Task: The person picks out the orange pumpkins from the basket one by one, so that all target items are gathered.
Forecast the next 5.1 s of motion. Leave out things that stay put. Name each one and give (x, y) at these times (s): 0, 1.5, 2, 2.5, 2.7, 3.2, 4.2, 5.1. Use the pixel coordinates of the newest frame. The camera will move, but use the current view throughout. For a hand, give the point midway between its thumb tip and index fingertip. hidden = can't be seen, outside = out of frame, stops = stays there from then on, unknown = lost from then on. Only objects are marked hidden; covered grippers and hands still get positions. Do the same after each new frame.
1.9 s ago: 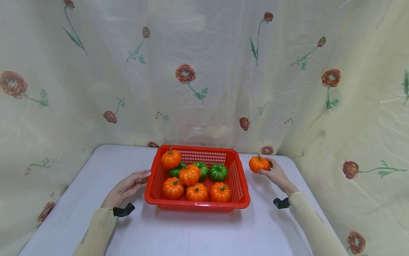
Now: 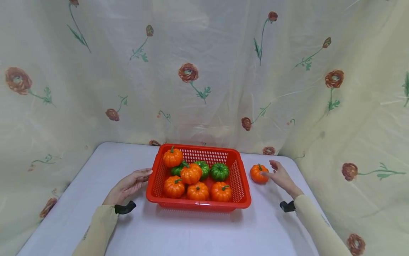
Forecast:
small orange pumpkin: (191, 174) (191, 174) (191, 174) (191, 174) (192, 174) (195, 170) (233, 160) (277, 160)
right hand: (265, 164) (217, 159) (200, 166) (197, 168) (198, 168) (202, 163) (240, 157) (280, 157)

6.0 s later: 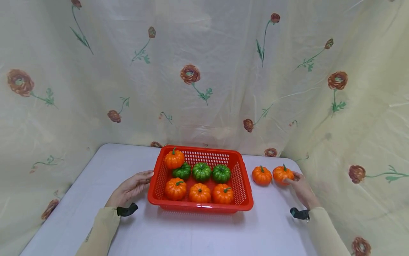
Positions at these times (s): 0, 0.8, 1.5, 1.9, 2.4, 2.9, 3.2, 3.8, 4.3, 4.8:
right hand: (288, 172) (287, 174) (267, 154) (236, 147) (209, 148) (191, 151) (187, 152) (183, 156) (182, 156) (186, 157)

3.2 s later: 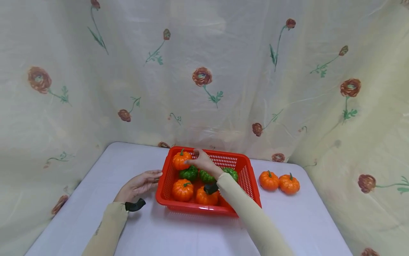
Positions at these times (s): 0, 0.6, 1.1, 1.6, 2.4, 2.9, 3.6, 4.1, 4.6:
small orange pumpkin: (182, 160) (183, 160) (182, 161) (187, 163) (212, 167) (235, 172) (273, 184) (277, 195) (276, 197)
right hand: (195, 154) (190, 157) (190, 158) (194, 159) (216, 162) (240, 168) (275, 181) (278, 191) (277, 193)

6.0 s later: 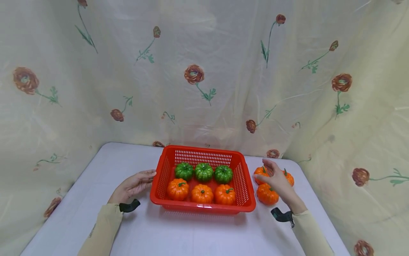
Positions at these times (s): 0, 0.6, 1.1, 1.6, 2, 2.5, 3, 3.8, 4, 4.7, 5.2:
small orange pumpkin: (178, 189) (178, 189) (178, 189) (178, 189) (177, 190) (176, 190) (175, 188) (191, 176) (200, 173) (237, 173) (266, 180)
right hand: (260, 164) (228, 156) (200, 165) (187, 175) (185, 179) (184, 184) (184, 181) (198, 171) (207, 168) (243, 169) (271, 176)

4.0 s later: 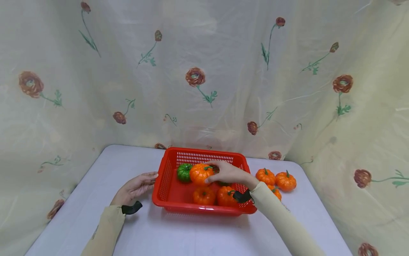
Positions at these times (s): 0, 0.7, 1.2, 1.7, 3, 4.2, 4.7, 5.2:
small orange pumpkin: (202, 175) (239, 175) (268, 181) (295, 195) (292, 206) stops
right hand: (208, 170) (245, 171) (273, 178) (297, 190) (293, 199) (270, 170) (235, 164) (215, 175)

